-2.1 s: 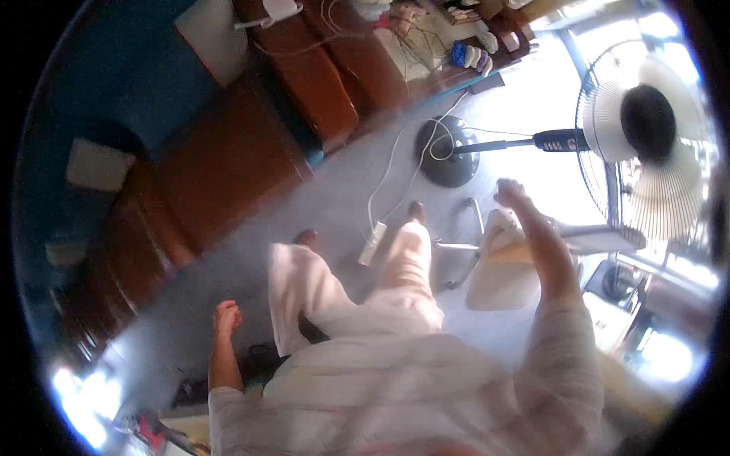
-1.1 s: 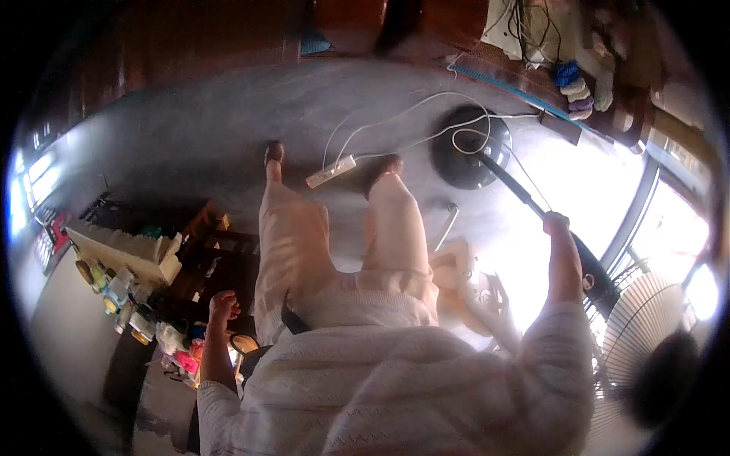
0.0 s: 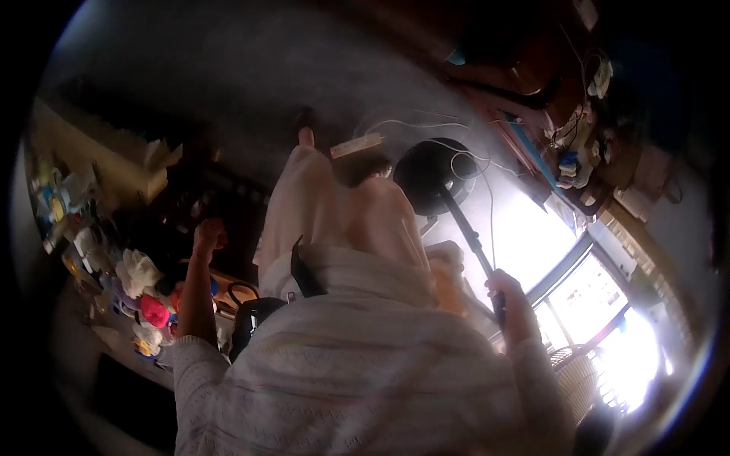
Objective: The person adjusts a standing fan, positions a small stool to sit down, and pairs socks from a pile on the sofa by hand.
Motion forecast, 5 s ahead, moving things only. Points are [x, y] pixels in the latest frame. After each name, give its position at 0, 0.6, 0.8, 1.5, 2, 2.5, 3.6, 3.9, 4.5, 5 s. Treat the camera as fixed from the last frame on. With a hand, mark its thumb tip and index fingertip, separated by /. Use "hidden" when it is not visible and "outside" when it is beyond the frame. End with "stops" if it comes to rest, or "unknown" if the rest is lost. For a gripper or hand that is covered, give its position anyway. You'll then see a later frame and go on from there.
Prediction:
black standing fan: [502, 306] [482, 303] [475, 290] [368, 90] outside outside outside stops
left hand: [220, 222]/[220, 218] [203, 221]/[204, 213] [193, 224]/[195, 219] [128, 159]/[133, 153] [155, 167]/[158, 163] [181, 165]/[183, 161] [218, 173]/[220, 170] [196, 162]/[199, 158] [230, 163]/[233, 164] [285, 171]/[286, 169]
right hand: [489, 283]/[489, 286] [469, 279]/[471, 279] [461, 262]/[464, 263] [343, 89]/[353, 89] [231, 5]/outside outside [178, 24]/[180, 23] [238, 76]/[243, 76] [265, 82]/[275, 79] [352, 74]/[355, 73]

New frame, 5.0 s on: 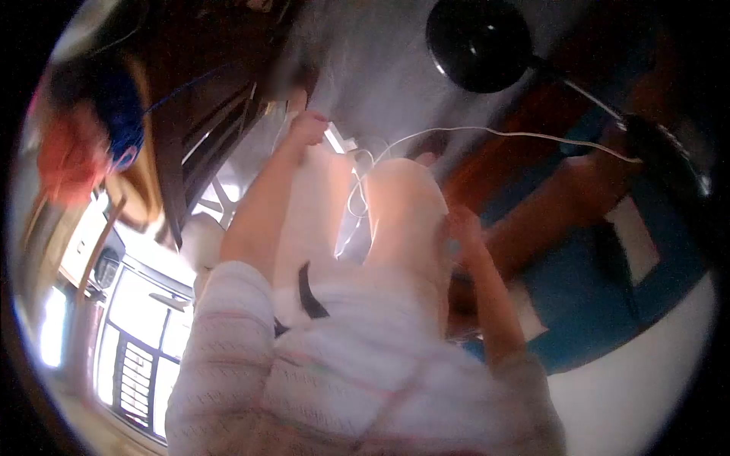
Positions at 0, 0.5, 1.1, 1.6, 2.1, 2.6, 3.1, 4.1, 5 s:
black standing fan: [662, 154] [662, 154] [662, 154] [662, 154] [662, 154] [662, 154] [662, 154] [700, 224] hidden
white power strip: [335, 139] [355, 127] [352, 141] [348, 140] [334, 145] [331, 152] [324, 136] hidden hidden
left hand: [326, 126]/[326, 122] [348, 149]/[337, 150] [335, 151]/[335, 149] [335, 147]/[335, 146] [328, 152]/[325, 151] [326, 163]/[320, 161] [363, 128]/[350, 115] unknown
right hand: [447, 212]/[447, 208] [442, 222]/[440, 216] [451, 215]/[447, 212] [430, 122]/[432, 123] [542, 145]/[538, 145] [552, 104]/[549, 98] [569, 114]/[575, 116] unknown

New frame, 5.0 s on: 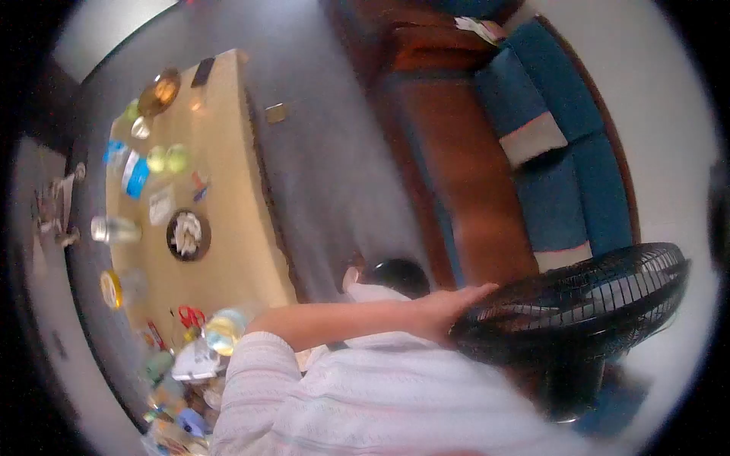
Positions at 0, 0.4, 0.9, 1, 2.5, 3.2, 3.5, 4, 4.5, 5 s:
black standing fan: [525, 348] [512, 337] [474, 314] [474, 314] [438, 330] [368, 234] [343, 223] [348, 208] [355, 176] [355, 176]
left hand: [460, 350]/[496, 284] [448, 275]/[508, 230] [412, 236]/[464, 250] [421, 209]/[459, 216] [359, 98]/[357, 100] [326, 61]/[325, 64] [301, 61]/[301, 64] [306, 44]/[306, 48] [317, 40]/[316, 44] [326, 37]/[326, 40]
right hand: [474, 322]/[477, 315] [479, 309]/[481, 309] [428, 324]/[429, 328] [412, 303]/[416, 308] [422, 310]/[421, 315] [359, 230]/[356, 237] [341, 226]/[338, 231] [343, 217]/[342, 223] [327, 185]/[319, 208] [348, 185]/[345, 207]

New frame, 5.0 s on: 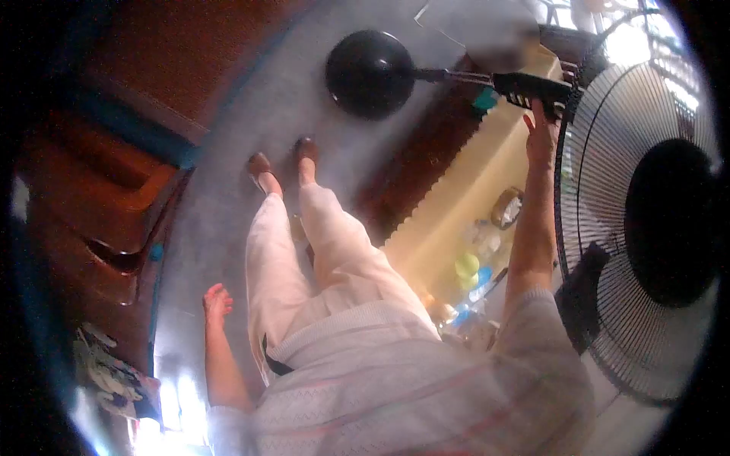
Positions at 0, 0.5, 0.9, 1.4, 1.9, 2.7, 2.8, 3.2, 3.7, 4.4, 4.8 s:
left hand: [225, 292]/[222, 284] [204, 281]/[199, 274] [120, 311]/[117, 306] unknown
right hand: [536, 101]/[548, 96] [514, 106]/[525, 102] [358, 141]/[371, 120] [58, 157]/[62, 142] unknown

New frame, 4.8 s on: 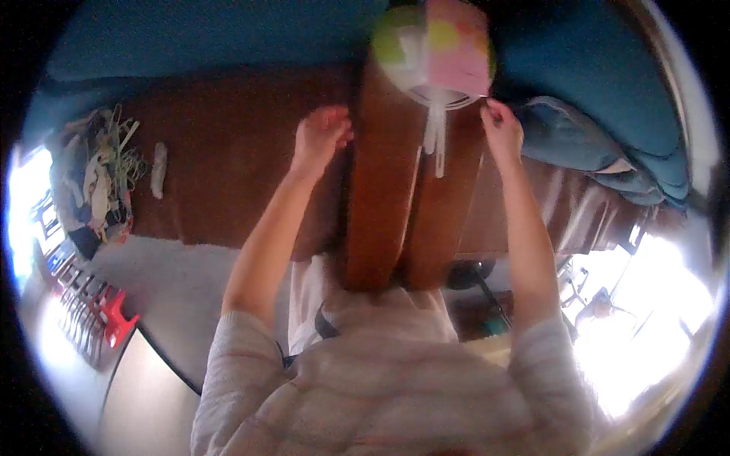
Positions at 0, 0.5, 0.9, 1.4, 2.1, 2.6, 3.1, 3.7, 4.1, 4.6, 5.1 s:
stack of round plastic hand fans: [436, 85] [436, 85] [436, 85] [436, 85] [436, 85] [436, 85] [436, 85] [436, 85] [428, 60] stops
left hand: [343, 123]/[344, 113] [307, 222]/[310, 216] [267, 196]/[269, 196] [255, 86]/[248, 81] [232, 180]/[232, 175] [312, 151]/[311, 141] [338, 136]/[332, 130] [305, 177]/[301, 172] [256, 210]/[256, 207] [202, 229]/[201, 226] [164, 179]/[158, 173]
right hand: [482, 111]/[489, 105] [448, 201]/[467, 187] [448, 200]/[466, 189] [401, 187]/[421, 176] [402, 188]/[423, 179] [403, 189]/[423, 178] [402, 191]/[422, 180] [448, 137]/[465, 134] [426, 115]/[452, 112] [361, 229]/[373, 212] [340, 226]/[362, 203]

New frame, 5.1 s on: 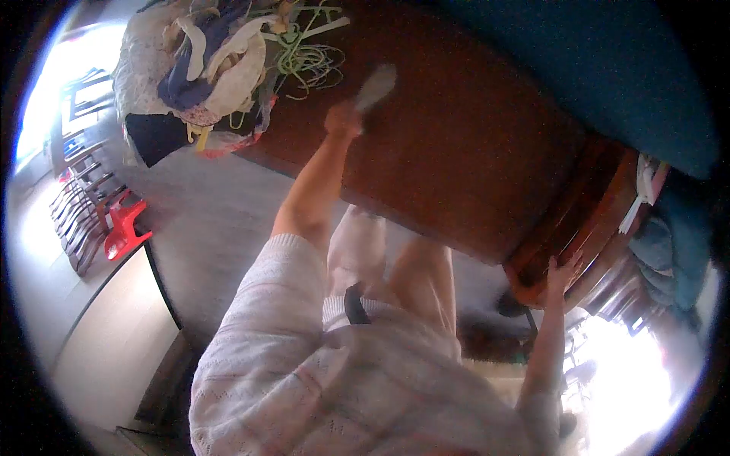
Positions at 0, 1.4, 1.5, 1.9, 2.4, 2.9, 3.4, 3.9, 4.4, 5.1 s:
light gray sock: [374, 88] [536, 263] [521, 254] [513, 239] [512, 239] [514, 252] [508, 296] [574, 228] [545, 198] [442, 189]
left hand: [361, 111]/[348, 98] [502, 215]/[515, 208] [497, 207]/[514, 201] [493, 225]/[504, 211] [502, 241]/[517, 224] [517, 269]/[547, 250] [540, 256]/[556, 248] [552, 154]/[557, 150] [487, 122]/[498, 138] [207, 66]/[175, 53]
right hand: [555, 257]/[583, 249] [566, 289]/[568, 282] [540, 278]/[547, 266] [517, 242]/[524, 220] [513, 233]/[525, 216] [509, 239]/[514, 223] [529, 318]/[525, 285] [599, 268]/[596, 252] [613, 237]/[604, 223] [477, 175]/[476, 165]

